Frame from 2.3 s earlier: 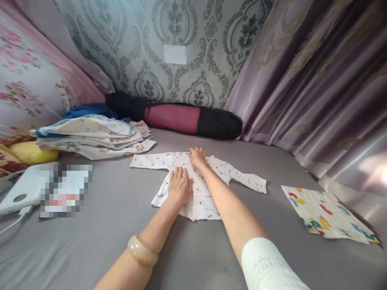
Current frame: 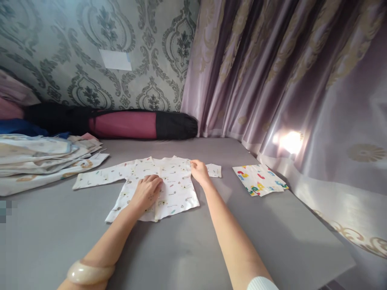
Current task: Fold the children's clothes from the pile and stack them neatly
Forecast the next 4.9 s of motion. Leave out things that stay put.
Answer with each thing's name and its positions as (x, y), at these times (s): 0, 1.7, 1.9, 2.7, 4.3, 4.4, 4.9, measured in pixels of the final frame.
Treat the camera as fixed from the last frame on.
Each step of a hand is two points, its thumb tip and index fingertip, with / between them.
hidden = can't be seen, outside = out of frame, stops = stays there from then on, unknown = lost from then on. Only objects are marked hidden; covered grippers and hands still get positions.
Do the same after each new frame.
left hand: (160, 183)/(163, 184) (186, 159)/(187, 159) (186, 160)/(187, 158) (191, 172)/(189, 163) (153, 176)/(154, 167) stops

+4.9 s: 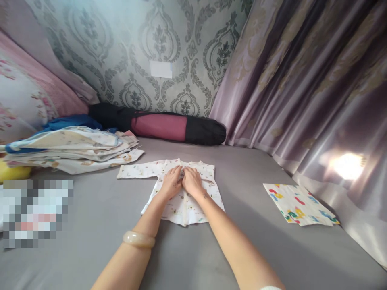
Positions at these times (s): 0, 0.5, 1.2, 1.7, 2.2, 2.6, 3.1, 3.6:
left hand: (180, 179)/(183, 167) (182, 181)/(186, 172) (184, 181)/(187, 174) (184, 181)/(187, 174) (180, 179)/(184, 172) (177, 177)/(182, 173) (176, 174)/(180, 171) (171, 170)/(174, 167)
right hand: (186, 174)/(182, 170) (189, 173)/(194, 167) (201, 172)/(206, 165) (195, 170)/(197, 163) (188, 170)/(191, 162) (185, 172)/(187, 164) (181, 171)/(183, 163) (178, 172)/(181, 163)

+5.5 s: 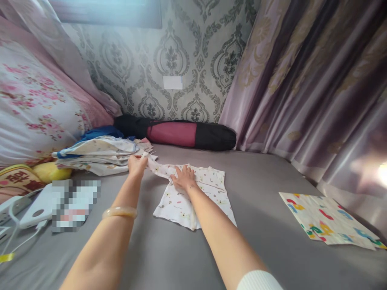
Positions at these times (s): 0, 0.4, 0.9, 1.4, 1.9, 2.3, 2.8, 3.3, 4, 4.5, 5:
left hand: (147, 158)/(145, 156) (166, 154)/(165, 152) (189, 162)/(188, 162) (198, 171)/(199, 170) (203, 174)/(204, 172) (186, 174)/(190, 169) (188, 176)/(185, 169) (192, 174)/(190, 167) (196, 178)/(195, 170) (195, 177)/(188, 170) (193, 175)/(190, 171)
right hand: (171, 175)/(177, 167) (182, 167)/(180, 166) (204, 172)/(203, 172) (208, 170)/(201, 173) (204, 167)/(202, 172) (207, 175)/(204, 175) (210, 177)/(209, 175) (208, 174)/(208, 171) (200, 179)/(199, 171) (202, 179)/(203, 170) (204, 178)/(203, 171)

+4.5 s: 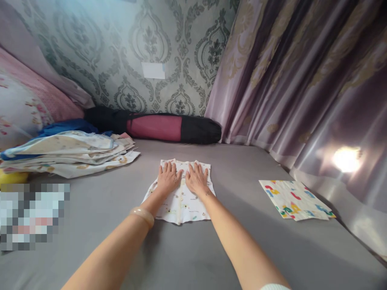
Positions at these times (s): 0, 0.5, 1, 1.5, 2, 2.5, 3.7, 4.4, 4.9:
white patterned baby shirt: (181, 191) (182, 191) (182, 192) (183, 192) (184, 191) (183, 190) (183, 192) (183, 193) (183, 200)
left hand: (181, 172)/(174, 164) (178, 170)/(176, 166) (178, 170)/(175, 161) (179, 170)/(176, 161) (180, 173)/(179, 164) (182, 197)/(183, 183) (153, 203)/(149, 189) (147, 209)/(162, 205) (147, 211)/(158, 208)

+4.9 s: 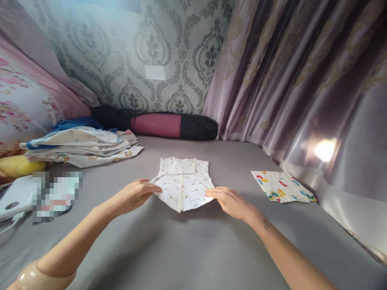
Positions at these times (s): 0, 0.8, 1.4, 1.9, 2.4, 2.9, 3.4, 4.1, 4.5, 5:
white patterned baby shirt: (183, 183) (184, 168) stops
left hand: (153, 190)/(162, 190) (163, 162)/(166, 160) (164, 160)/(162, 156) (162, 159)/(161, 156) (180, 159)/(185, 157) (179, 159)/(182, 158) (178, 156)/(180, 153) (181, 169)/(180, 162) (171, 167)/(170, 160) (171, 169)/(168, 161)
right hand: (219, 195)/(203, 196) (211, 168)/(201, 162) (209, 164)/(208, 160) (210, 164)/(209, 161) (187, 155)/(187, 159) (186, 157)/(185, 156) (191, 155)/(188, 152) (189, 169)/(191, 161) (197, 168)/(201, 161) (198, 170)/(203, 162)

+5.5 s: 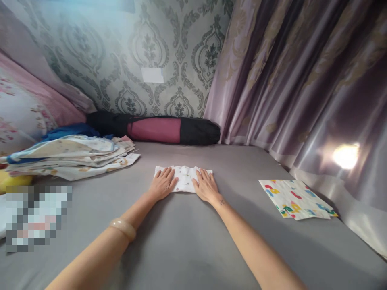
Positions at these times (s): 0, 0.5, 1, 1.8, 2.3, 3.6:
left hand: (177, 179)/(175, 171) (177, 179)/(177, 172) (180, 184)/(182, 174) (172, 175)/(173, 170) (153, 166)/(160, 166) (146, 165)/(153, 164)
right hand: (194, 179)/(197, 170) (193, 180)/(196, 171) (185, 179)/(187, 170) (175, 180)/(177, 170) (171, 176)/(174, 168) (154, 176)/(159, 167)

